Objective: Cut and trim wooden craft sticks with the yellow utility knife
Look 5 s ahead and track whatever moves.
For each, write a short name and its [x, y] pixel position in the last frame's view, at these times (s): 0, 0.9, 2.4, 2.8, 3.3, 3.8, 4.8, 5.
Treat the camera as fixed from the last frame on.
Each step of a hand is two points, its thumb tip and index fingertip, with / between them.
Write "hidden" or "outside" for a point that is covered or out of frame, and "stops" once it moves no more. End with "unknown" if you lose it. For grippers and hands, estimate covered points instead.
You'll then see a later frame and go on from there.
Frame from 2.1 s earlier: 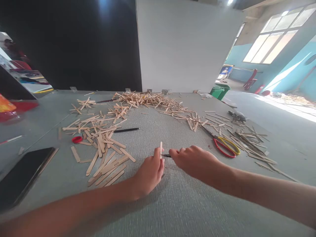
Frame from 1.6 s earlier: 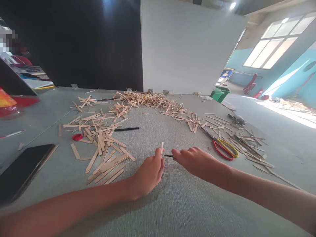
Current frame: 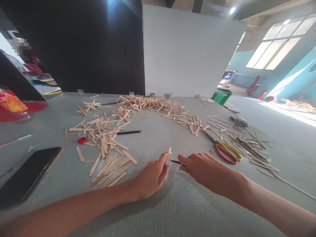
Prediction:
yellow and black utility knife: [180, 163] [184, 160] [189, 166] [189, 165] [187, 165] [189, 167] stops
left hand: [169, 166]/[172, 158] [172, 166]/[178, 161] [167, 166]/[171, 163] [168, 166]/[171, 164] [170, 167]/[172, 166] [171, 163]/[170, 164] [168, 157]/[169, 158] [168, 156]/[169, 159]
right hand: [184, 167]/[185, 169] [182, 163]/[189, 170] [185, 163]/[179, 165] [185, 165]/[176, 165] [174, 163]/[180, 171] [172, 162]/[181, 169] [172, 157]/[177, 167] [172, 157]/[177, 167]

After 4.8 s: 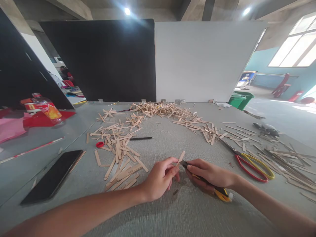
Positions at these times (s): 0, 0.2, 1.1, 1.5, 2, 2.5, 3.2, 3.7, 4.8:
yellow and black utility knife: [205, 181] [205, 181] [204, 181] [206, 176] [206, 175] [206, 174] [208, 152] [224, 176] [221, 176]
wooden craft stick: [181, 159] [181, 158] [180, 159] [180, 159] [183, 168] [185, 168] [176, 148] [184, 148] [193, 159]
left hand: [181, 166]/[182, 168] [181, 166]/[182, 168] [179, 166]/[180, 171] [179, 164]/[180, 170] [182, 172]/[183, 180] [180, 176]/[185, 176] [180, 155]/[180, 155] [188, 165]/[192, 158] [192, 172]/[194, 180]
right hand: [185, 167]/[192, 179] [185, 166]/[192, 178] [185, 168]/[193, 179] [188, 160]/[190, 168] [186, 164]/[190, 167] [187, 166]/[193, 168] [202, 155]/[196, 151] [221, 182]/[197, 156] [221, 177]/[196, 156]

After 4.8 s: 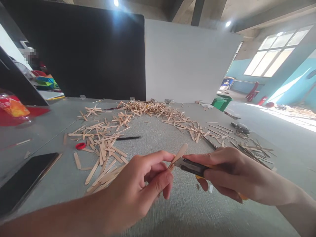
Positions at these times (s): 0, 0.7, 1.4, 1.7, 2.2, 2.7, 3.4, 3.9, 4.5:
yellow and black utility knife: [202, 170] [210, 158] [206, 158] [208, 159] [205, 180] [195, 182] [193, 178] [199, 182] [197, 176]
wooden craft stick: [178, 157] [179, 152] [182, 169] [175, 157] [170, 152] [165, 154] [163, 152] [162, 146] [163, 146]
left hand: [177, 170]/[179, 177] [176, 161]/[179, 168] [177, 166]/[185, 185] [179, 166]/[178, 173] [178, 163]/[174, 162] [172, 165]/[170, 164] [168, 163]/[166, 165] [170, 155]/[165, 158] [172, 157]/[169, 157]
right hand: [202, 172]/[182, 154] [201, 159]/[184, 151] [189, 163]/[193, 169] [196, 162]/[191, 149] [198, 183]/[180, 156] [189, 184]/[171, 160] [182, 178]/[169, 161] [182, 168]/[166, 160] [182, 170]/[170, 154]

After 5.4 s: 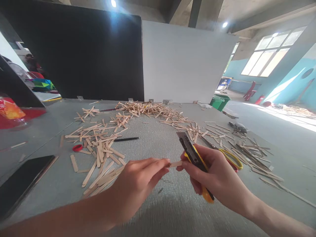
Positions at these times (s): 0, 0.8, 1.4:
yellow and black utility knife: [196, 164] [191, 163] [187, 164]
left hand: [166, 170]/[173, 165] [163, 165]/[164, 173] [164, 166]/[165, 177]
right hand: [179, 161]/[182, 168] [175, 160]/[178, 167] [172, 160]/[175, 168]

